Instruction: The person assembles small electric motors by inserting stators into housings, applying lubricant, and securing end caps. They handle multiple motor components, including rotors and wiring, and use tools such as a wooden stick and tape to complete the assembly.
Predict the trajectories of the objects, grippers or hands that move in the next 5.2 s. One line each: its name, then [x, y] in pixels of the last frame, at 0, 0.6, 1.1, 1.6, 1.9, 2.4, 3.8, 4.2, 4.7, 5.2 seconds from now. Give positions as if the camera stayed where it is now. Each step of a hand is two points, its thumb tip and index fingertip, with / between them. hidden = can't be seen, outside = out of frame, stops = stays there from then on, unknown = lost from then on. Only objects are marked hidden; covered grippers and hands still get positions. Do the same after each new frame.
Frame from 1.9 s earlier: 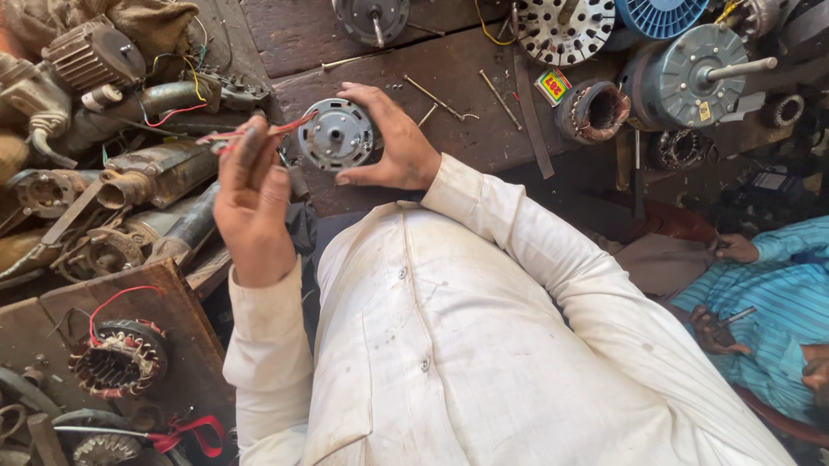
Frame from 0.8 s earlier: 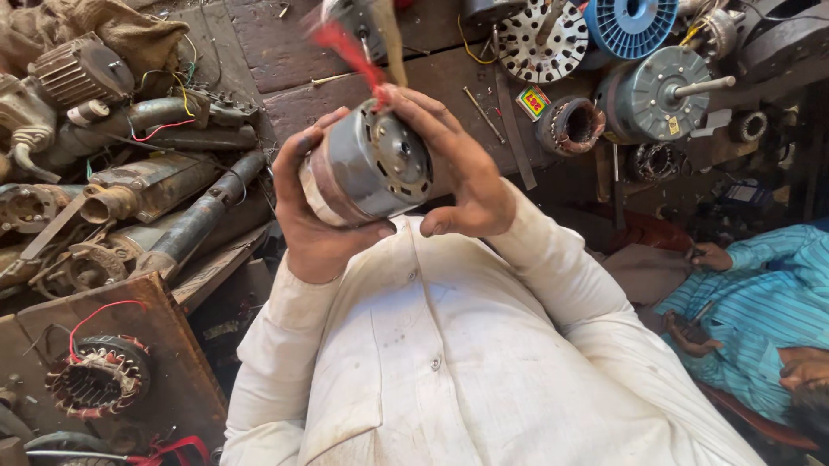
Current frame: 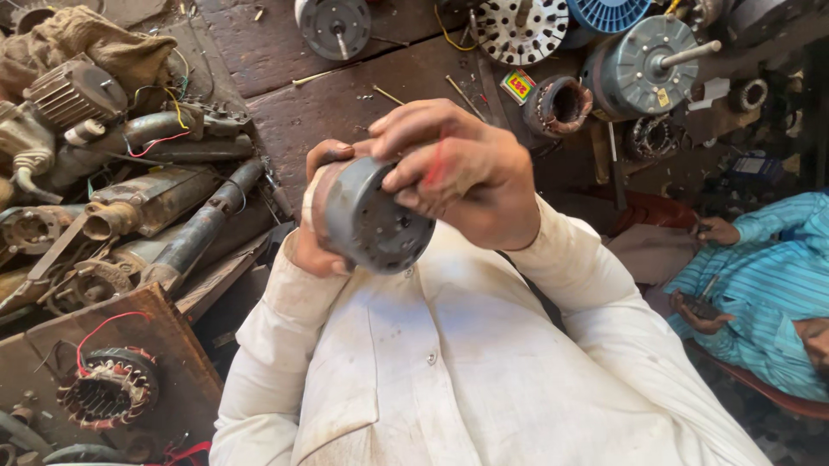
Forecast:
grey slotted motor end cap: [376, 215] [374, 219] [395, 212] [417, 232] [415, 222] [438, 219] [410, 215] [440, 198] [437, 208] [442, 198]
taped stator with red lead wires: [321, 207] [327, 173] [355, 150] [378, 159] [367, 151] [370, 182] [376, 138] [375, 191] [374, 204] [382, 192]
left hand: [339, 272]/[340, 140] [295, 249]/[348, 119] [314, 241]/[375, 106] [318, 248]/[403, 107] [312, 249]/[386, 98] [359, 264]/[385, 87] [294, 228]/[404, 75] [411, 293]/[369, 128] [410, 301]/[364, 160] [411, 277]/[376, 130]
right hand: [409, 217]/[400, 169] [399, 297]/[423, 227] [376, 298]/[456, 222] [374, 316]/[490, 248] [382, 320]/[482, 220] [413, 290]/[486, 199] [306, 243]/[488, 150] [428, 292]/[482, 203] [424, 283]/[475, 198] [424, 275]/[481, 182]

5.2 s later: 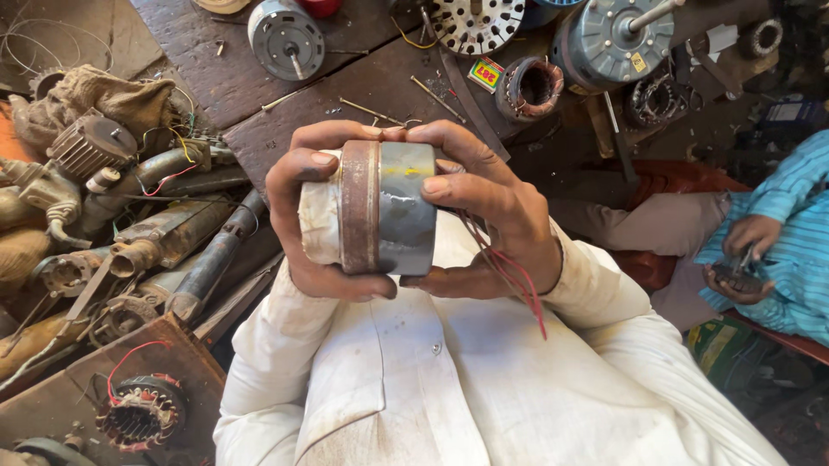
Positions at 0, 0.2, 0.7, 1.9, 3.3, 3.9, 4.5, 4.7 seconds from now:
grey slotted motor end cap: [407, 208] [402, 206] [343, 177] [352, 226] [316, 168] [331, 180] [346, 174] [352, 188]
taped stator with red lead wires: [346, 212] [344, 205] [284, 131] [308, 149] [248, 130] [263, 153] [279, 150] [285, 171]
left hand: [396, 290]/[328, 155] [390, 287]/[325, 155] [282, 253]/[310, 75] [293, 237]/[333, 73] [255, 228]/[270, 90] [295, 244]/[278, 103] [318, 237]/[299, 101] [332, 268]/[291, 112]
right hand: [408, 286]/[428, 188] [404, 282]/[420, 181] [324, 271]/[400, 107] [293, 305]/[403, 140] [416, 189]/[423, 130] [393, 177]/[405, 136] [421, 178]/[408, 145] [413, 174]/[416, 157]

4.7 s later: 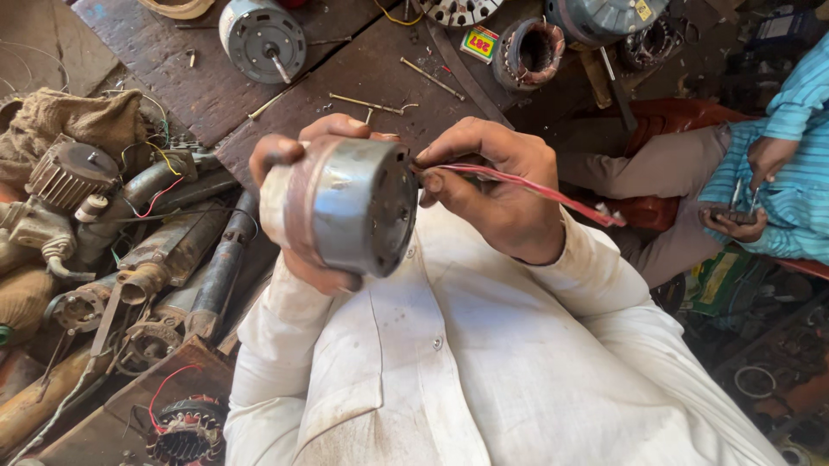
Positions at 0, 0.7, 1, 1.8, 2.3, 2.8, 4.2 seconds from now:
grey slotted motor end cap: [367, 207] [392, 193] [323, 175] [401, 205] [471, 176] [563, 116] [408, 166]
taped stator with red lead wires: [293, 202] [344, 197] [254, 141] [359, 133] [412, 119] [499, 138] [433, 210]
left hand: [361, 293]/[287, 137] [394, 270]/[329, 152] [285, 245]/[285, 81] [288, 254]/[408, 75] [405, 247]/[426, 55] [521, 191]/[453, 76] [391, 229]/[378, 141]
right hand: [425, 178]/[424, 158] [414, 149]/[425, 150] [344, 264]/[371, 126] [362, 276]/[465, 163] [455, 262]/[561, 120] [695, 90]/outside [488, 177]/[446, 132]

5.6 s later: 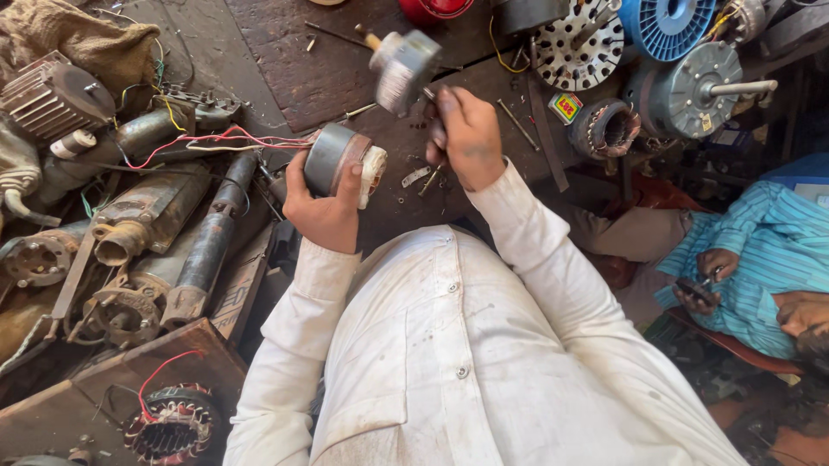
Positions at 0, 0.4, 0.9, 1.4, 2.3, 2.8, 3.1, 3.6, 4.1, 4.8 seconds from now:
grey slotted motor end cap: [326, 158] [316, 152] [344, 174] [345, 174] [322, 159] [319, 159] [318, 156] [314, 150] [329, 154] [430, 227]
taped stator with red lead wires: [360, 171] [357, 163] [380, 176] [380, 175] [350, 154] [345, 148] [340, 146] [336, 142] [352, 151] [449, 245]
rotor with shaft and labelled end cap: [405, 73] [484, 176] [447, 195] [430, 196] [403, 197] [389, 185] [382, 185] [372, 170] [382, 164] [498, 288]
left hand: [353, 161]/[311, 145] [318, 147]/[312, 139] [367, 167]/[331, 161] [368, 168]/[335, 161] [326, 154]/[318, 146] [332, 149]/[315, 144] [323, 152]/[313, 143] [326, 153]/[310, 140] [346, 160]/[320, 139] [470, 279]/[395, 210]
right hand: [446, 91]/[433, 115] [511, 184]/[508, 179] [471, 185]/[468, 189] [454, 181]/[454, 202] [390, 224]/[398, 150] [382, 211]/[397, 139] [377, 212]/[386, 139] [382, 202]/[378, 127] [383, 205]/[386, 121] [518, 320]/[489, 213]

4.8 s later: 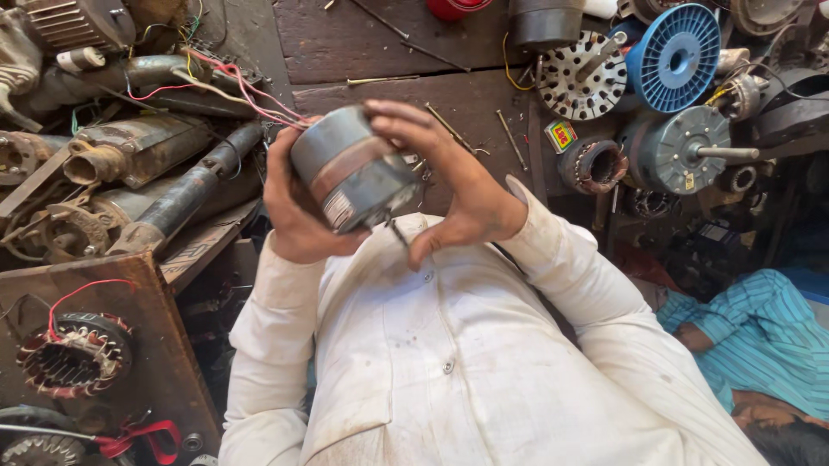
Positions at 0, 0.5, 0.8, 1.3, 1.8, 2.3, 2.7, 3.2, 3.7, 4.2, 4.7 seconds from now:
grey slotted motor end cap: [332, 140] [331, 127] [328, 128] [325, 122] [319, 122] [331, 119] [334, 120] [335, 118] [339, 110] [343, 106] [313, 93]
taped stator with red lead wires: [350, 167] [341, 148] [339, 149] [343, 136] [343, 128] [352, 127] [356, 130] [357, 128] [359, 121] [361, 120] [321, 103]
rotor with shaft and labelled end cap: [370, 195] [350, 170] [351, 168] [362, 149] [365, 134] [373, 136] [375, 138] [378, 138] [379, 128] [379, 128] [354, 122]
left hand: [376, 227]/[308, 126] [370, 201]/[286, 103] [366, 187]/[306, 103] [385, 184]/[300, 117] [396, 154]/[304, 124] [400, 156]/[314, 116] [397, 162]/[314, 120] [404, 168]/[315, 117] [408, 163]/[313, 105] [403, 156]/[317, 90] [352, 127]/[299, 81]
right hand: [405, 267]/[382, 122] [365, 198]/[328, 94] [371, 186]/[324, 93] [384, 155]/[385, 99] [405, 147]/[401, 153] [402, 153]/[407, 146] [401, 148]/[403, 162] [409, 170]/[406, 142] [405, 157]/[401, 133] [399, 155]/[399, 132] [390, 199]/[411, 127]

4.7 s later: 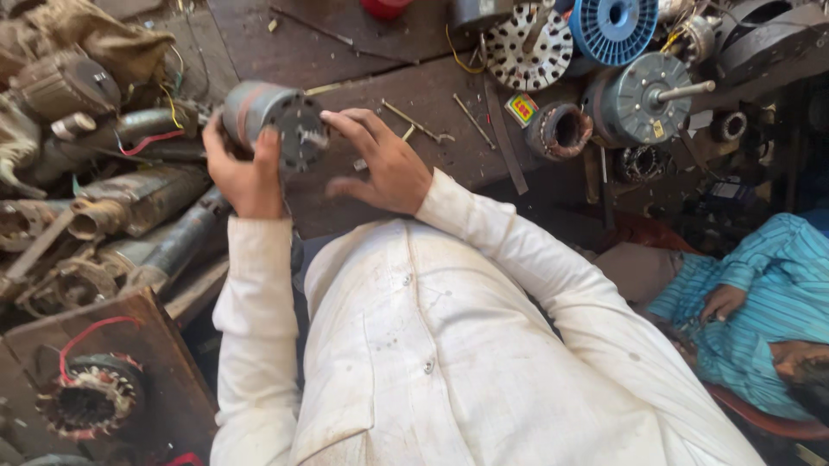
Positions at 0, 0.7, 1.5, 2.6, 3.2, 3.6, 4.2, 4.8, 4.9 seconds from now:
grey slotted motor end cap: [241, 110] [376, 131] [447, 124] [533, 121] [581, 124] [571, 127] [550, 127] [333, 93] [313, 90]
taped stator with red lead wires: [251, 118] [379, 158] [450, 151] [527, 158] [557, 157] [552, 163] [532, 161] [357, 82] [317, 98]
rotor with shaft and labelled end cap: [288, 131] [411, 218] [476, 228] [533, 259] [564, 253] [550, 263] [533, 252] [390, 124] [350, 126]
left hand: [282, 133]/[230, 103] [410, 203]/[342, 155] [449, 197]/[386, 161] [511, 209]/[464, 146] [549, 225]/[539, 135] [539, 231]/[514, 144] [529, 231]/[513, 148] [390, 156]/[334, 69] [362, 147]/[295, 80]
right hand: [329, 194]/[329, 119] [389, 261]/[427, 200] [422, 287]/[558, 242] [457, 303]/[641, 298] [486, 300]/[692, 275] [479, 304]/[689, 289] [470, 297]/[621, 231] [417, 191]/[462, 88] [437, 154]/[462, 92]

